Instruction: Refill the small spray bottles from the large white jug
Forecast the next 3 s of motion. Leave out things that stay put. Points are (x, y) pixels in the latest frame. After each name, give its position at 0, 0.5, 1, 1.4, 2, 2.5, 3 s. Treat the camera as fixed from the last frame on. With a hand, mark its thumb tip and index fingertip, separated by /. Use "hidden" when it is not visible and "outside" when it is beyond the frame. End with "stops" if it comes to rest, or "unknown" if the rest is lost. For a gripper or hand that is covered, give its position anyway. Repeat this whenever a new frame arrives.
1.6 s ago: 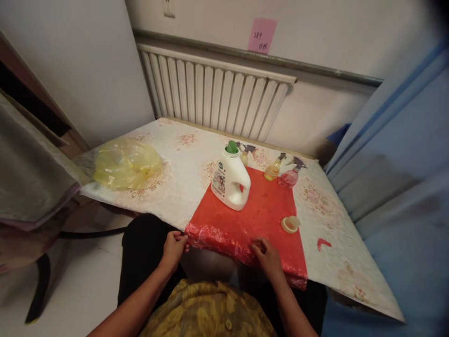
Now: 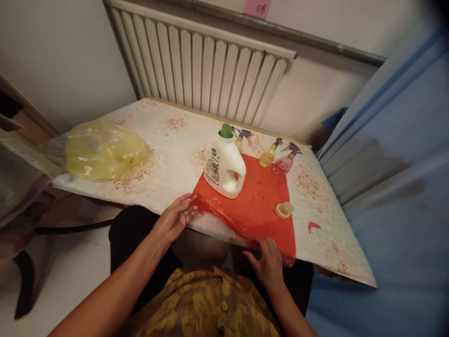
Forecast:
left hand: (192, 204)/(191, 195) (194, 204)/(196, 193) (192, 205)/(194, 195) (185, 207)/(186, 210) (184, 226)/(185, 228) (183, 228)/(184, 232) (179, 228)/(182, 230)
right hand: (247, 248)/(252, 242) (257, 234)/(255, 238) (260, 231)/(258, 233) (260, 239)/(259, 241) (259, 248)/(254, 248) (256, 251)/(251, 254) (264, 253)/(260, 252)

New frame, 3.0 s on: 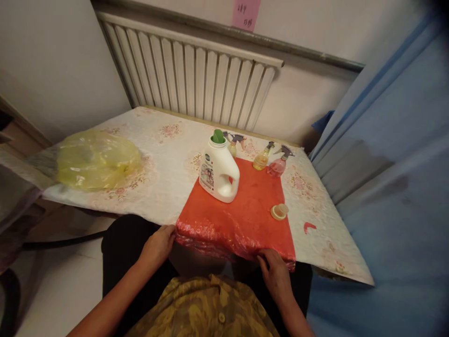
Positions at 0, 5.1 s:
red plastic sheet: (240, 210) (211, 196)
yellow spray bottle body: (232, 149) (215, 212)
gray trigger spray head with tube: (237, 139) (235, 169)
left hand: (174, 235)/(177, 237) (205, 224)/(219, 201)
right hand: (261, 256)/(257, 255) (235, 178)/(238, 177)

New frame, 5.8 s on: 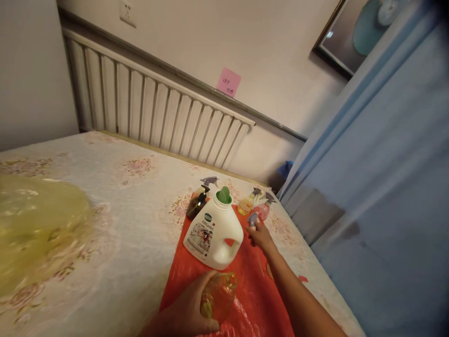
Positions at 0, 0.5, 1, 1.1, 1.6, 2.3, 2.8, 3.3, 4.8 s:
large white jug: (214, 232) (214, 232) (214, 232) (214, 234) (210, 232) (209, 212) (262, 226) (285, 272) (289, 303)
yellow spray bottle body: (217, 296) (216, 294) (217, 293) (217, 293) (215, 294) (216, 293) (213, 280) (211, 270) (207, 274)
gray trigger spray head with tube: (253, 220) hidden hidden hidden hidden hidden (227, 239) stops
right hand: (246, 221)/(248, 225) (230, 232)/(229, 230) (243, 237)/(235, 235) (232, 244)/(230, 238) (221, 235)/(226, 238) (223, 217)/(229, 215) (279, 225)/(286, 226) (296, 260)/(299, 254) (292, 289)/(293, 282)

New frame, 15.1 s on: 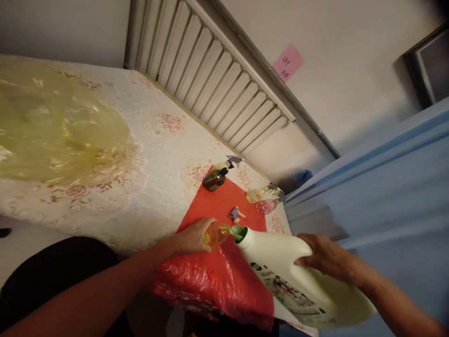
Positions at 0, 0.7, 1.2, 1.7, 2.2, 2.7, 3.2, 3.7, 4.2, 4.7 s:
large white jug: (294, 271) (294, 272) (294, 272) (294, 273) (293, 273) (284, 276) (289, 264) (277, 251) (255, 224) (235, 209)
yellow spray bottle body: (216, 234) (216, 234) (216, 235) (216, 234) (216, 235) (214, 234) (214, 235) (214, 237) (200, 243) (202, 252)
left hand: (209, 249)/(220, 226) (210, 250)/(219, 225) (210, 249)/(220, 225) (209, 250)/(219, 224) (209, 249)/(219, 223) (208, 251)/(216, 217) (212, 251)/(213, 216) (217, 249)/(217, 224) (203, 255)/(200, 227) (206, 266)/(202, 235)
right hand: (295, 260)/(295, 256) (295, 260)/(295, 255) (295, 259)/(294, 254) (297, 260)/(294, 254) (296, 261)/(295, 256) (290, 268)/(289, 263) (305, 267)/(304, 265) (291, 256)/(290, 256) (265, 229)/(265, 231) (241, 218)/(243, 214)

